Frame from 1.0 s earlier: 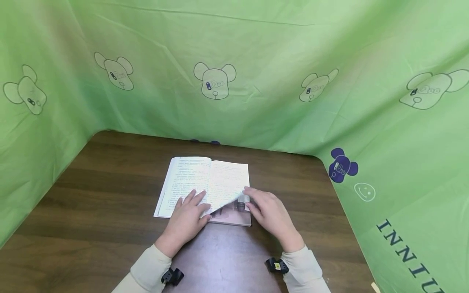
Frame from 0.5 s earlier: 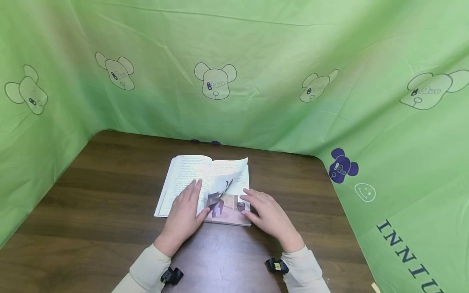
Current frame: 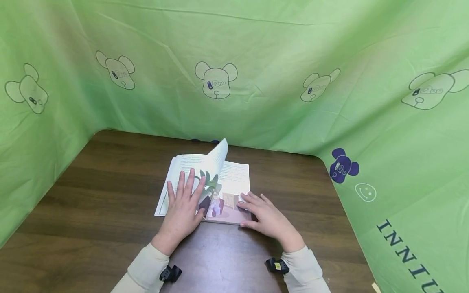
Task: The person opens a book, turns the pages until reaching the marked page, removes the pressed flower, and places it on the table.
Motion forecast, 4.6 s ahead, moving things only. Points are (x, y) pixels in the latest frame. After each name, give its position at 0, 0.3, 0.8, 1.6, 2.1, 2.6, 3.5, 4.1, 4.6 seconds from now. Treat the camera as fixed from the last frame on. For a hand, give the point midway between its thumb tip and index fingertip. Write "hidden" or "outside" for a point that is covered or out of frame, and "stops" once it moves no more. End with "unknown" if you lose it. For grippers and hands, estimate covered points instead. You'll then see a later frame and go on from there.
left hand: (216, 194) (217, 198) (217, 204) (219, 205) (219, 207) (222, 210) (223, 209) (221, 207) (215, 194)
right hand: (252, 214) (251, 215) (251, 216) (251, 216) (253, 216) (256, 217) (254, 207) (261, 195) (250, 216)

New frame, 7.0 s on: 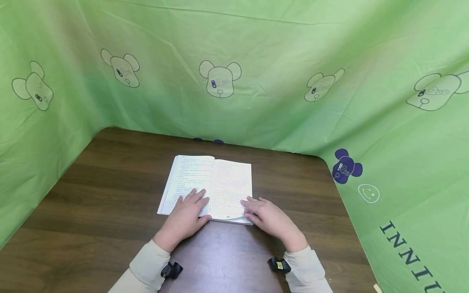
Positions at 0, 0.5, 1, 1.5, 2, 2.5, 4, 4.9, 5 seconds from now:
left hand: (222, 208) (225, 209) (224, 207) (222, 203) (216, 192) (218, 194) (218, 205) (224, 208) (224, 206)
right hand: (257, 215) (257, 207) (258, 202) (259, 201) (252, 217) (252, 218) (256, 218) (255, 207) (256, 207)

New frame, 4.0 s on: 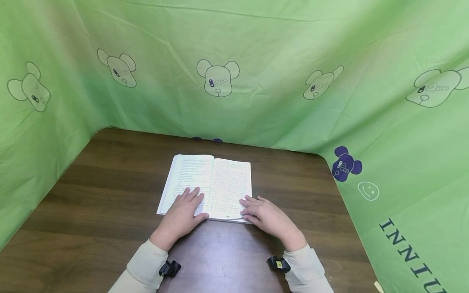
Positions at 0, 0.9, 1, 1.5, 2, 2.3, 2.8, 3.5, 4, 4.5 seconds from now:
left hand: (217, 204) (223, 207) (223, 206) (221, 203) (215, 191) (215, 192) (215, 193) (218, 198) stops
right hand: (255, 217) (255, 207) (255, 206) (261, 190) (255, 204) (253, 212) unknown

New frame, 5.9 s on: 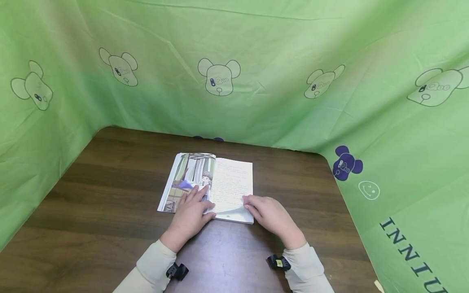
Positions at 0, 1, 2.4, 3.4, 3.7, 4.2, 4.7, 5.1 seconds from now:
left hand: (227, 210) (216, 189) (216, 200) (222, 204) (222, 204) (223, 203) (221, 201) (219, 194)
right hand: (256, 204) (255, 203) (253, 213) (259, 215) (256, 206) (256, 203) (261, 192) (255, 204)

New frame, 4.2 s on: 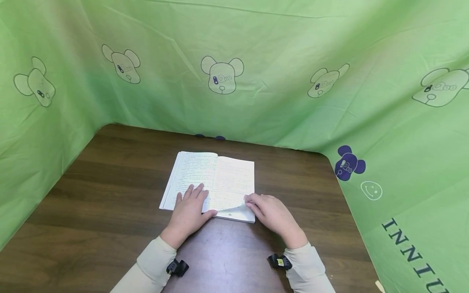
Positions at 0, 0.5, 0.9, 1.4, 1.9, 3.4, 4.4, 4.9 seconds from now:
left hand: (224, 201) (223, 199) (221, 193) (221, 190) (222, 195) (222, 203) stops
right hand: (258, 202) (263, 191) (257, 204) (255, 215) (255, 215) (256, 214) (260, 214) (258, 205)

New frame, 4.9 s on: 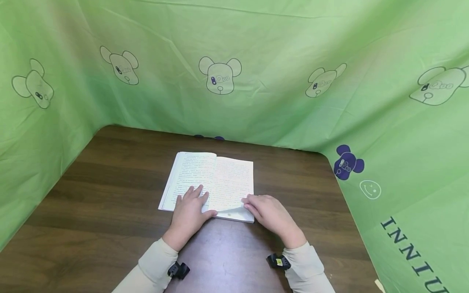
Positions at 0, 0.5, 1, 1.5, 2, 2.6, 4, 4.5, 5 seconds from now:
left hand: (224, 203) (222, 198) (216, 189) (219, 190) (218, 192) (217, 195) (211, 200) unknown
right hand: (257, 205) (262, 192) (255, 208) unknown

